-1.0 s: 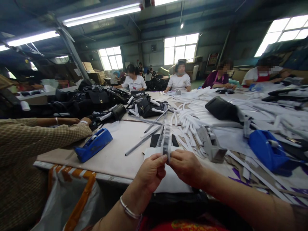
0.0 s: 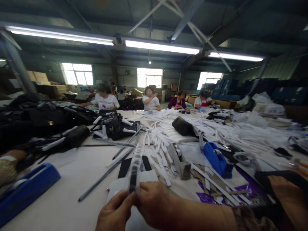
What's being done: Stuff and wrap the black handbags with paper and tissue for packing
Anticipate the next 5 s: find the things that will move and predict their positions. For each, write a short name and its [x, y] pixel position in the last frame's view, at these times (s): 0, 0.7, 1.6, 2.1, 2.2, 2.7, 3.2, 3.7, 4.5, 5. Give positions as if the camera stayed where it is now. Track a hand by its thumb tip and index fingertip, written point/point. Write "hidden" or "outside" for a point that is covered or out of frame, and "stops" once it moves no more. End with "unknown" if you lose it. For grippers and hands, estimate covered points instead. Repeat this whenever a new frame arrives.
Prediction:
plastic-wrapped black strap: [134, 178] [134, 179] [92, 189] [130, 178] [129, 179] [128, 182] [129, 186] [128, 187] [127, 185] [129, 187]
right hand: [135, 208]/[136, 207] [135, 208]/[145, 214] [130, 173]/[128, 173] [131, 183]/[140, 195] [131, 189]/[141, 193] [133, 208]/[135, 215] [129, 201]/[135, 205] [131, 184]/[136, 193] [129, 187]/[135, 188] [130, 200]/[133, 203]

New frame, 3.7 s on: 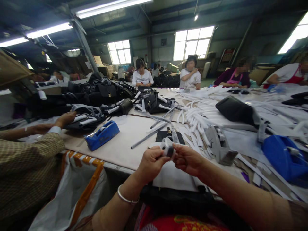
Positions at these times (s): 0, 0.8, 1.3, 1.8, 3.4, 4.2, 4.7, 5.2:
black handbag with white tissue sheet: [172, 178] [172, 178] [172, 178] [172, 178] [175, 175] [177, 169] [180, 169] [181, 168]
plastic-wrapped black strap: [168, 148] [165, 147] [166, 149] [169, 145] [168, 149] [163, 159] [166, 160] [165, 160]
left hand: [169, 157]/[170, 159] [166, 154]/[164, 159] [164, 144]/[162, 149] [162, 139]/[159, 146] [162, 180]/[163, 184] [162, 177]/[163, 171] [163, 177]/[167, 179] [165, 177]/[165, 174]
right hand: [171, 146]/[174, 154] [167, 148]/[171, 151] [167, 158]/[169, 161] [168, 152]/[172, 156] [166, 148]/[169, 150] [164, 170]/[163, 174] unknown

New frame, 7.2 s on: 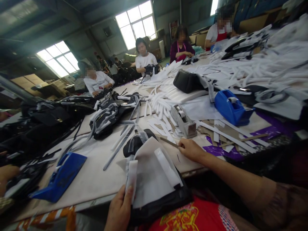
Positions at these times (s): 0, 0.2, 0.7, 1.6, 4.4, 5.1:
black handbag with white tissue sheet: [153, 176] [152, 175] [151, 176] [148, 177] [150, 176] [144, 178]
brown and white paper strip: [171, 143] [175, 137] [174, 141] [195, 157] hidden hidden
brown and white paper strip: hidden hidden hidden [178, 144] [185, 152] [159, 197]
right hand: [181, 148]/[179, 149] [181, 145]/[180, 141] [175, 141]/[172, 139] [169, 138]/[166, 136] [172, 136]/[172, 135] [132, 177]/[140, 179]

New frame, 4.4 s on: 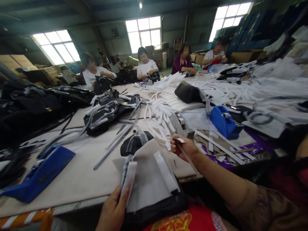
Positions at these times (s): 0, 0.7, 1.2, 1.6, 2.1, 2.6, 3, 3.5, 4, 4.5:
black handbag with white tissue sheet: [148, 178] [143, 179] [141, 180] [140, 180] [143, 180] [139, 180] [135, 180] [140, 175] [138, 179] [138, 180]
plastic-wrapped black strap: [125, 170] [123, 172] [124, 175] [125, 175] [127, 176] [122, 175] [119, 178] [123, 176] [120, 179] [119, 181]
brown and white paper strip: [187, 156] [164, 197] [157, 197] [153, 194] [146, 187] [138, 186] [131, 194] [131, 212] [123, 206] [124, 195]
left hand: [129, 188]/[130, 186] [126, 189]/[131, 189] [119, 187]/[127, 191] [120, 188]/[127, 191] [122, 188]/[129, 193] [125, 192]/[128, 197] [123, 194]/[124, 201] [124, 195]/[126, 201] [125, 195]/[123, 212] [123, 198]/[128, 202]
right hand: [175, 140]/[175, 139] [137, 174]/[143, 178] [136, 187]/[136, 191] [138, 187]/[137, 191] [135, 184]/[135, 186] [136, 192]/[132, 192] [128, 192]/[128, 193] [116, 195]/[121, 191] [118, 206]/[123, 198] [127, 198]/[132, 197]

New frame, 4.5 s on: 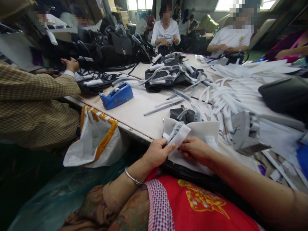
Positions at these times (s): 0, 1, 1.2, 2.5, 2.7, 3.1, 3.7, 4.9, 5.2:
black handbag with white tissue sheet: [192, 142] [190, 142] [192, 148] [191, 152] [191, 150] [189, 147] [189, 150] [193, 152] [191, 148]
plastic-wrapped black strap: [174, 133] [173, 132] [172, 134] [168, 145] [167, 145] [177, 134] stops
brown and white paper strip: [173, 144] [173, 144] [168, 139] [168, 142] [168, 144] [171, 146] [173, 143] stops
left hand: [176, 145]/[173, 150] [173, 144]/[170, 150] [174, 146]/[168, 153] [177, 148]/[172, 154] [176, 148]/[169, 156] [176, 149]/[171, 155] [177, 146]/[174, 150] [177, 146]/[174, 148] [176, 147]/[174, 151]
right hand: [176, 148]/[178, 150] [191, 159]/[179, 158] [176, 148]/[174, 150] [170, 143]/[171, 145] [171, 145]/[171, 146] [176, 151]/[170, 146] [196, 147]/[191, 138] [256, 150]/[256, 154] [208, 153]/[206, 157]

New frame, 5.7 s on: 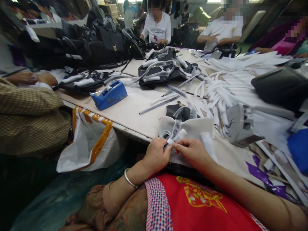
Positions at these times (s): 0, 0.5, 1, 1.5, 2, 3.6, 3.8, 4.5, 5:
black handbag with white tissue sheet: [187, 142] [185, 142] [189, 142] [200, 141] [204, 140] outside stops
plastic-wrapped black strap: [171, 135] [169, 135] [170, 134] [167, 135] [170, 130] [221, 107] [257, 109] [215, 129] [187, 142]
brown and white paper strip: [170, 142] [170, 142] [170, 141] [168, 142] [170, 142] hidden hidden hidden [217, 113]
left hand: [171, 146]/[170, 150] [170, 146]/[168, 149] [171, 144]/[170, 148] [170, 143]/[174, 145] [178, 145]/[171, 146] unknown
right hand: [174, 145]/[175, 151] [171, 141]/[177, 151] [174, 146]/[174, 148] [173, 144]/[174, 149] [186, 150]/[179, 149] [248, 116]/[239, 112] outside/[283, 91] [277, 117]/[266, 111] [242, 129]/[220, 129]

